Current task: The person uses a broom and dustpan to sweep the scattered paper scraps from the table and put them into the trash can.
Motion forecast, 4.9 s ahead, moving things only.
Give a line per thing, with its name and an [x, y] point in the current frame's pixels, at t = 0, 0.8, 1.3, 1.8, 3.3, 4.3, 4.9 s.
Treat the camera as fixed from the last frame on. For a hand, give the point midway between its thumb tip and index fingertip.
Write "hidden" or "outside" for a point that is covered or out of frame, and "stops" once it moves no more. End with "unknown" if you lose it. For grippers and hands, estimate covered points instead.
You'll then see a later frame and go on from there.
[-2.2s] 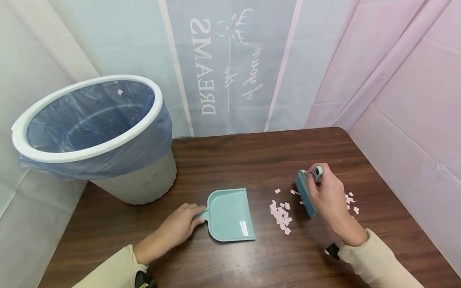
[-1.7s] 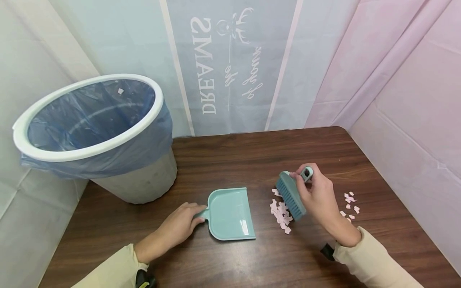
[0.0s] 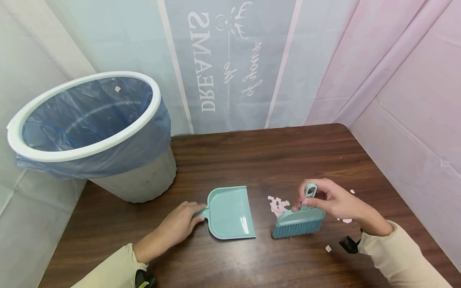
teal hand brush: [299, 218] [288, 193] [281, 184] [281, 190] [293, 198] [264, 205] [258, 207]
pile of pink paper scraps: [278, 207] [274, 206] [276, 200] [275, 201] [275, 201] [255, 208] [244, 212]
right hand: [307, 205] [303, 189] [298, 187] [296, 192] [294, 191] [261, 189] [257, 191]

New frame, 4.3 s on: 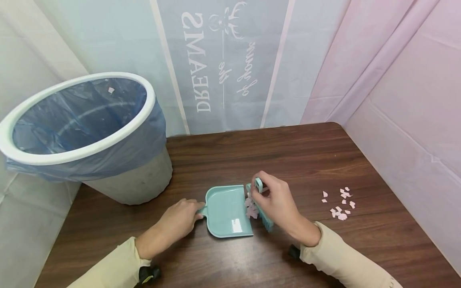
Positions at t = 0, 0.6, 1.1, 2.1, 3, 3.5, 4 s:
mint green dustpan: [227, 211] [227, 211] [226, 212] [226, 212] [228, 211] [222, 199] [209, 171]
teal hand brush: [260, 204] [254, 206] [255, 196] [287, 193] [313, 194] stops
pile of pink paper scraps: [251, 207] [240, 212] [236, 213] [236, 213] [236, 211] [234, 201] [224, 171]
left hand: [205, 215] [205, 215] [205, 214] [205, 215] [206, 214] [199, 204] [180, 180]
right hand: [257, 188] [253, 190] [261, 180] [295, 175] [326, 176] stops

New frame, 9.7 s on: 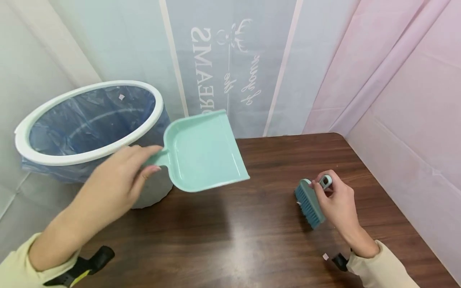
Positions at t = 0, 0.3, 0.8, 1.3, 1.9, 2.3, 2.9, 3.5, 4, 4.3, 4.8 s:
mint green dustpan: [203, 152] [220, 174] [239, 201] [242, 212] stops
teal hand brush: [312, 202] [311, 201] [311, 201] [311, 201] [311, 200] [310, 200] [325, 193] [352, 195] [367, 197] [362, 201] [347, 204]
left hand: [165, 158] [187, 177] [212, 204] [221, 213] stops
right hand: [322, 183] [321, 183] [321, 183] [321, 183] [320, 183] [320, 183] [339, 176] [370, 177] [380, 182] [374, 184] [356, 189]

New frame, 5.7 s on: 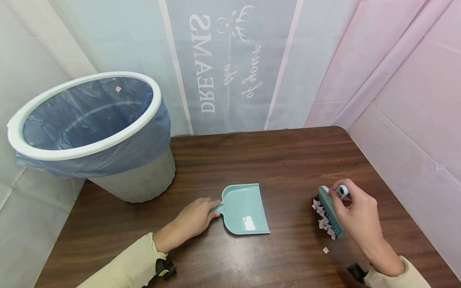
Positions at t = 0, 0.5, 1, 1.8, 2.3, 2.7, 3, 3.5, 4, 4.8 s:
teal hand brush: [330, 208] [328, 210] [333, 200] [339, 239] [329, 229] [323, 220] [319, 212] [315, 189] [316, 190] [335, 195]
pile of pink paper scraps: [323, 219] [313, 221] [311, 221] [311, 221] [309, 215] [307, 208] stops
right hand: [338, 192] [338, 192] [348, 191] [352, 224] [341, 216] [337, 209] [335, 204] [338, 188] [332, 188] [345, 180]

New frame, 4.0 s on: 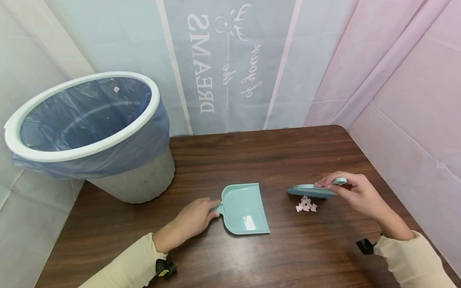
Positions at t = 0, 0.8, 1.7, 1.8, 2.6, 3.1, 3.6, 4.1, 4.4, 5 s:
teal hand brush: [316, 190] [334, 195] [325, 199] [321, 201] [286, 201] [270, 203] [267, 202] [276, 196] [272, 197] [272, 201]
pile of pink paper scraps: [306, 205] [306, 205] [306, 205] [306, 205] [277, 207] [255, 209] [250, 211] stops
right hand: [331, 188] [345, 180] [331, 190] [327, 191] [290, 191] [278, 189] [277, 188] [292, 178] [287, 181] [279, 185]

